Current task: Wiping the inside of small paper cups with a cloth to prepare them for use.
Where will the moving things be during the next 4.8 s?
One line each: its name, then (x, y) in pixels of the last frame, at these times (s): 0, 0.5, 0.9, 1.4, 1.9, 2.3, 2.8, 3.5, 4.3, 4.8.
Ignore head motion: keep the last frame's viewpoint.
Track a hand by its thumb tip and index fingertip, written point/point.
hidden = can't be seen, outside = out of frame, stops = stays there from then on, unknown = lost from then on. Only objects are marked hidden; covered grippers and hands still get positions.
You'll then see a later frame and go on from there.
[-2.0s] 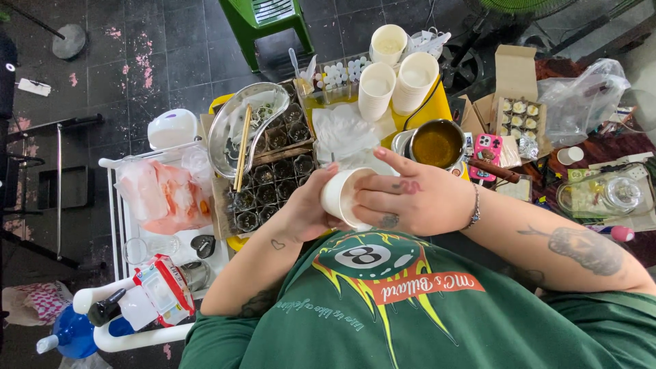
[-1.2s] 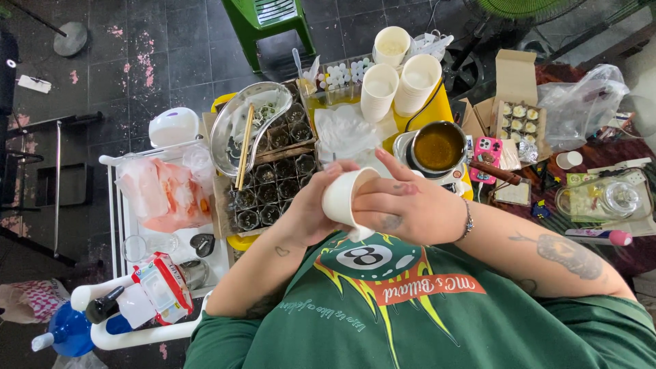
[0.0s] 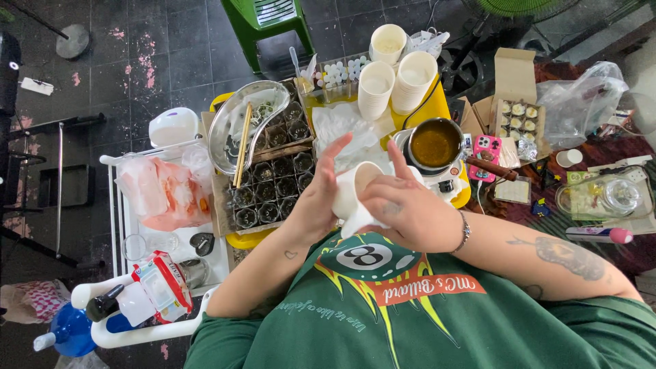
small white paper cup: (356, 191) (385, 208) (359, 167) (396, 209) (380, 197) (386, 202) (331, 123) (329, 112) stops
small white paper cup: (376, 80) (376, 80) (376, 80) (376, 80) (376, 80) (376, 80) (376, 80) (376, 80) (384, 83) (384, 61)
crumpled white wiping cloth: (359, 219) (395, 164) (372, 178) (378, 177) (385, 200) (386, 165) (461, 173) (514, 188) (504, 187) (504, 184)
left hand: (324, 176)/(346, 136) (361, 210)/(360, 197) (366, 196)/(362, 188) (386, 233)/(390, 240) (378, 219)/(385, 197) (367, 226)/(373, 227) (333, 150)/(342, 145) (340, 130)/(336, 127) (373, 106)/(390, 100) (389, 85)/(386, 82)
right hand: (370, 229)/(369, 214) (405, 180)/(387, 172) (367, 219)/(361, 176) (395, 175)/(368, 188) (384, 226)/(368, 215) (391, 227)/(373, 172) (474, 183)/(449, 172) (535, 189)/(509, 185) (523, 187)/(498, 184) (522, 185)/(499, 180)

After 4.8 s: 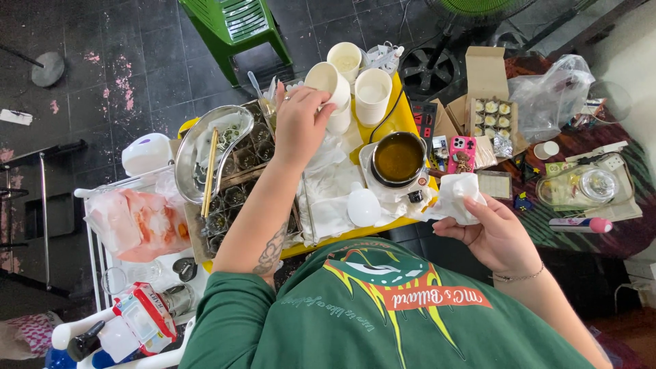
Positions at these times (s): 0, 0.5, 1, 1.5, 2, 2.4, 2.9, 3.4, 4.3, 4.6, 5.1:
small white paper cup: (326, 83) (314, 170) (322, 166) (345, 163) (330, 170) (319, 183) (311, 225) (317, 233) (334, 240) (352, 248) (337, 220)
crumpled white wiping cloth: (456, 198) (412, 175) (361, 184) (361, 185) (361, 186) (416, 170) (327, 212) hidden hidden (362, 250) (367, 248)
left hand: (333, 108)/(330, 104) (310, 192)/(303, 189) (318, 188)/(314, 158) (337, 182)/(352, 164) (334, 190)/(325, 154) (325, 201)/(292, 154) (327, 244)/(310, 202) (340, 251)/(314, 225) (338, 263)/(324, 223) (332, 228)/(358, 222) (363, 250)/(334, 218)
right hand: (473, 199)/(452, 193) (413, 186)/(406, 167) (350, 239)/(351, 177) (340, 228)/(346, 197) (342, 234)/(349, 181) (418, 183)/(425, 162) (337, 239)/(320, 233) (337, 242)/(316, 232) (370, 299)/(341, 268) (386, 252)/(358, 268) (361, 253)/(341, 236)

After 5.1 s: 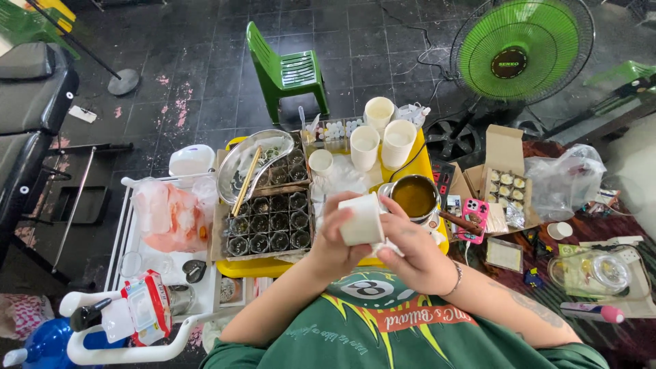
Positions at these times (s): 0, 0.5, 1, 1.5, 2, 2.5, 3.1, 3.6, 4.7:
small white paper cup: (361, 219) (344, 244) (322, 228) (307, 232) (313, 234) (321, 245) (322, 236) (323, 235) (347, 237)
crumpled white wiping cloth: (385, 247) (352, 243) (315, 229) (320, 227) (325, 226) (316, 240) (328, 231) (331, 218) (377, 223)
left hand: (381, 250)/(360, 213) (319, 219)/(359, 230) (281, 212)/(319, 200) (296, 254)/(302, 212) (291, 251)/(301, 201) (285, 224)/(332, 226) (304, 240)/(318, 218) (338, 272)/(317, 214) (354, 272)/(347, 223)
right hand: (378, 252)/(364, 232) (366, 268)/(341, 258) (317, 272)/(305, 249) (310, 281)/(300, 250) (326, 261)/(318, 247) (343, 276)/(315, 263) (330, 273)/(314, 256) (329, 254)/(329, 249) (378, 253)/(383, 246)

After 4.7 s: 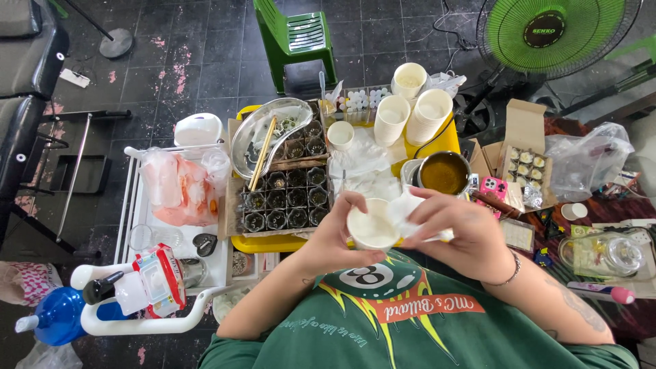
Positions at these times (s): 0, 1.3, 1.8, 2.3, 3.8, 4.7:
small white paper cup: (373, 224) (399, 219) (415, 238) (352, 147) hidden (345, 135)
small white paper cup: (393, 111) (393, 111) (393, 111) (393, 111) (399, 98) (434, 205)
crumpled white wiping cloth: (412, 213) (375, 184) (376, 208) (451, 233) (510, 236) (445, 188)
left hand: (381, 262)/(373, 209) (406, 244)/(364, 207) (395, 251)/(391, 261) (356, 173)/(348, 175) (396, 117)/(391, 117) (427, 229)/(422, 224)
right hand: (411, 244)/(420, 239) (403, 231)/(400, 204) (427, 260)/(395, 209) (466, 236)/(450, 217) (523, 239)/(520, 214) (443, 192)/(424, 173)

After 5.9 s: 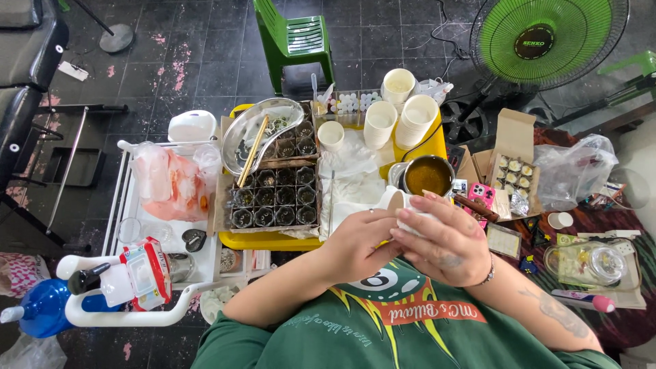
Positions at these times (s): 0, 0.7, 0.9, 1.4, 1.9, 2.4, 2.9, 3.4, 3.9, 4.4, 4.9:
small white paper cup: (406, 213) (397, 226) (405, 218) (398, 218) (396, 228) (391, 214) (380, 217) (374, 214) (374, 218) (390, 218) (394, 221)
crumpled white wiping cloth: (412, 218) (404, 210) (398, 189) (438, 212) hidden hidden hidden hidden hidden hidden hidden
left hand: (404, 249)/(407, 234) (388, 226)/(403, 214) (400, 247)/(399, 229) (400, 249)/(388, 238) (397, 252)/(400, 191) (409, 251)/(390, 197) (382, 224)/(383, 192) (368, 203)/(380, 189) (392, 244)/(380, 225) (359, 208)/(390, 189) (359, 197)/(381, 194)
right hand: (406, 247)/(397, 230) (395, 246)/(396, 208) (395, 256)/(406, 190) (435, 222)/(419, 201) (425, 249)/(401, 240) (411, 269)/(395, 226) (393, 255)/(383, 235) (393, 249)/(382, 239) (403, 267)/(375, 232) (408, 235)/(393, 239) (399, 243)/(387, 238)

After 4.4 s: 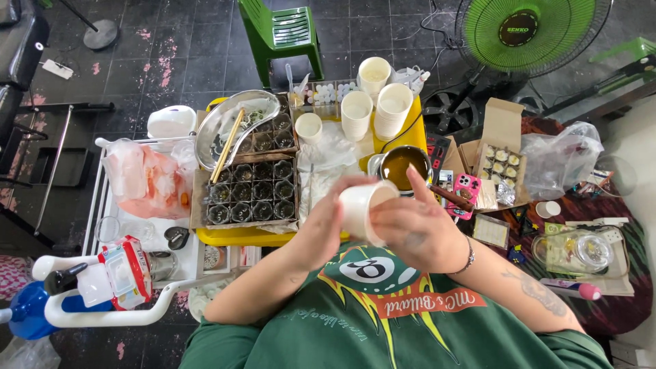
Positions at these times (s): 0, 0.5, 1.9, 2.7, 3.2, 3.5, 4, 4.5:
small white paper cup: (367, 211) (377, 216) (348, 208) (318, 119) stops
small white paper cup: (357, 107) (357, 107) (357, 107) (357, 107) (357, 107) (370, 96) (368, 79) (370, 129)
crumpled white wiping cloth: hidden hidden (372, 187) (418, 240) (405, 243) (408, 244) (415, 245) hidden
left hand: (339, 202)/(373, 182) (342, 191)/(365, 188) (344, 209)/(358, 173) (327, 139)/(321, 133) (363, 128)/(372, 107) (364, 123)/(370, 123) (373, 117)/(361, 113) (368, 159)/(378, 128)
right hand: (393, 229)/(377, 233) (384, 237)/(370, 232) (373, 234)/(363, 230) (423, 250)/(434, 244) (409, 252)/(415, 247) (411, 250)/(415, 245) (405, 249)/(417, 247) (359, 215)/(381, 174)

